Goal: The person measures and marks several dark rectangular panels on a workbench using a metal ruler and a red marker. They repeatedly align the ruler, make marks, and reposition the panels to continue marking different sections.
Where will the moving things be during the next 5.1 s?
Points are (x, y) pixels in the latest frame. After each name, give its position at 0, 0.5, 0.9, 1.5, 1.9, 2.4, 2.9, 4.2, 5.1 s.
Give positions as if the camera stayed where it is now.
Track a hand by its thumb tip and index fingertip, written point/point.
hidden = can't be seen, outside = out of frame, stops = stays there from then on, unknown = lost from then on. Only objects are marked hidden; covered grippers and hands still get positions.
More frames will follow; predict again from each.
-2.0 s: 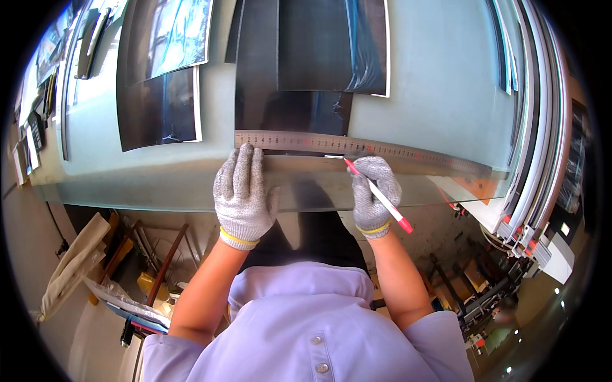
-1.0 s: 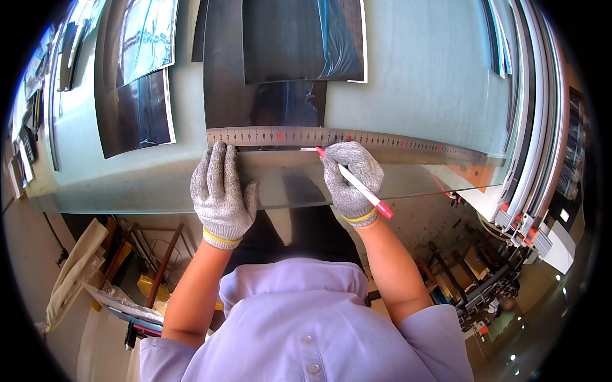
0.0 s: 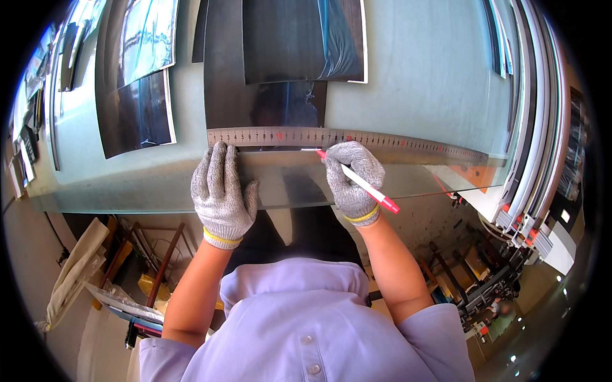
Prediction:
red and white marker: (359, 181) (357, 179) (357, 179) (365, 180) (408, 193) (438, 200) (452, 186) (416, 148) (416, 143)
graduated steel ruler: (349, 138) (348, 138) (350, 138) (354, 138) (361, 151) (408, 132) (450, 117) (380, 122) (365, 113)
dark panel with blue film and white edge: (304, 38) (304, 38) (304, 38) (304, 38) (304, 38) outside outside stops
long black panel: (225, 57) (225, 57) (225, 57) (225, 57) (225, 57) outside outside stops
right hand: (324, 159)/(328, 154) (324, 157)/(328, 153) (322, 158)/(327, 155) (336, 154)/(342, 151) (377, 193)/(406, 167) (437, 186)/(443, 176) (446, 169)/(457, 157) (405, 143)/(410, 123) (406, 140)/(411, 119)

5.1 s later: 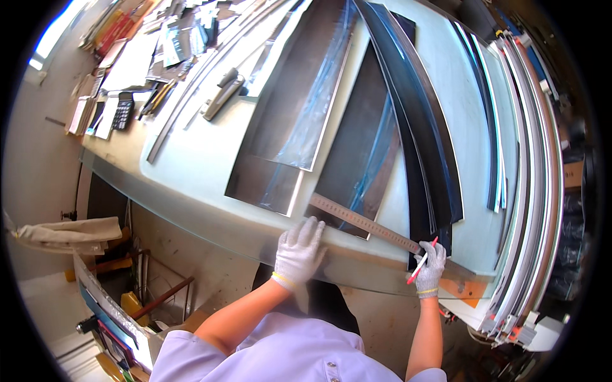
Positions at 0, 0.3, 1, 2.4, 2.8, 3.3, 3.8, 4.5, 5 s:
red and white marker: (423, 261) (423, 261) (424, 262) (425, 263) (424, 263) (423, 263) (424, 262) (379, 264) (355, 254)
right hand: (417, 259)/(422, 244) (419, 259)/(423, 243) (419, 259)/(424, 244) (419, 262)/(423, 247) (418, 262)/(423, 247) (418, 262)/(421, 247) (419, 262)/(422, 247) (371, 245)/(369, 239) (341, 236)/(345, 232)

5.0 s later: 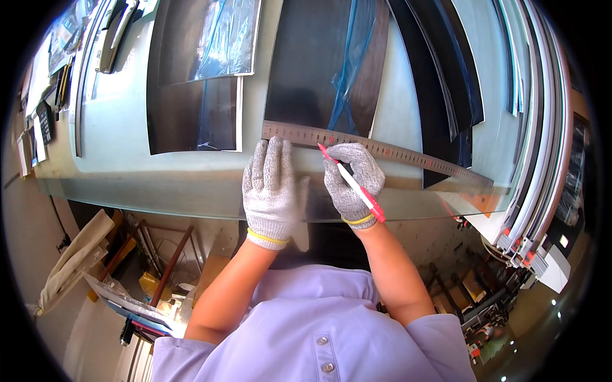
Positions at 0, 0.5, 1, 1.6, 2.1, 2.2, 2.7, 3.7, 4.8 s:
red and white marker: (351, 182) (348, 182) (349, 183) (384, 191) (393, 188) stops
graduated steel ruler: (386, 151) (384, 149) (388, 149) (392, 150) (398, 150) (399, 148) hidden hidden hidden
right hand: (326, 159)/(331, 153) (321, 160)/(326, 156) (321, 160)/(326, 156) (358, 167)/(364, 167) (369, 163)/(375, 163) stops

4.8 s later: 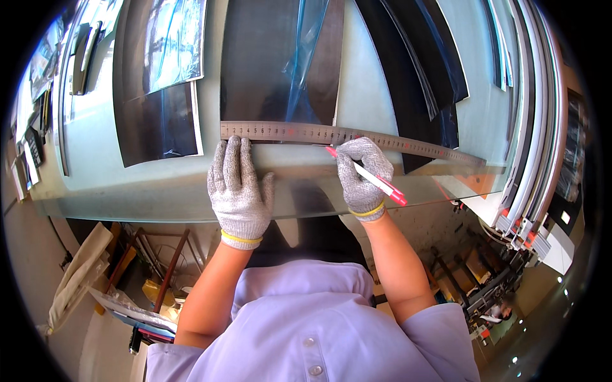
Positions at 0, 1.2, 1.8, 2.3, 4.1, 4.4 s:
red and white marker: (367, 176) (257, 75) (244, 20) (243, 22) (366, 164) (366, 182)
graduated steel ruler: hidden (337, 137) (337, 137) (337, 137) (399, 171) (353, 189)
dark panel with blue film streak: (282, 53) (282, 53) outside outside outside outside
right hand: (337, 152)/(342, 152) (259, 82)/(251, 53) (254, 24)/(244, 7) (254, 24)/(244, 8) (360, 157)/(360, 140) (358, 165)/(360, 159)

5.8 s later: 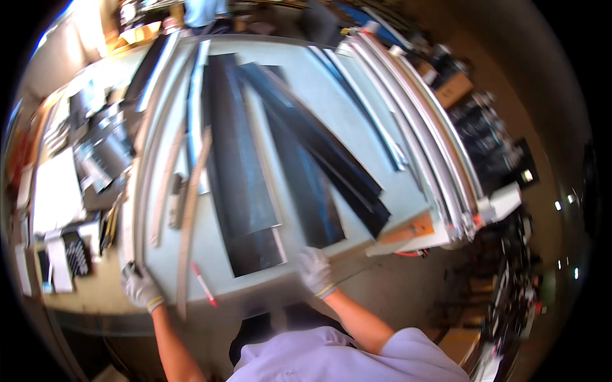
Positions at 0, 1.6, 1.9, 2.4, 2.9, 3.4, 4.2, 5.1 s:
long dark metal straightedge: hidden (404, 156) (399, 153) (305, 291) (291, 211) (299, 207) (300, 216) (299, 215)
left hand: (140, 263)/(130, 262) (298, 253)/(282, 243) (300, 254)/(285, 241) (249, 332)/(242, 322) (315, 289)/(298, 285) (318, 277)/(304, 269) (324, 289)/(314, 280) (320, 291)/(315, 281)
right hand: (300, 264)/(300, 254) (416, 191)/(416, 195) (403, 204)/(404, 207) (354, 242)/(353, 236) (295, 174)/(290, 165) (291, 179)/(287, 166) stops

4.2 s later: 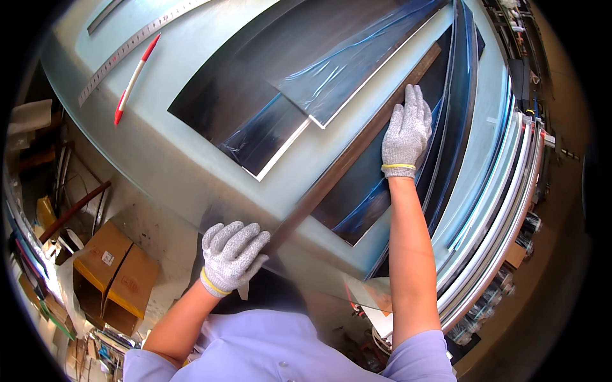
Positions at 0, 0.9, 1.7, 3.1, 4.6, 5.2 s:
long dark metal straightedge: (354, 153) (355, 151) (364, 142) (357, 150) (363, 141) (354, 146)
left hand: (262, 256)/(265, 237) (256, 252)/(266, 237) (259, 252)/(266, 237) (262, 252)/(267, 237) outside outside
right hand: (396, 106)/(408, 87) (397, 107)/(409, 86) (396, 111)/(410, 89) (398, 108)/(409, 89) (359, 149)/(398, 96) (359, 148)/(399, 96)

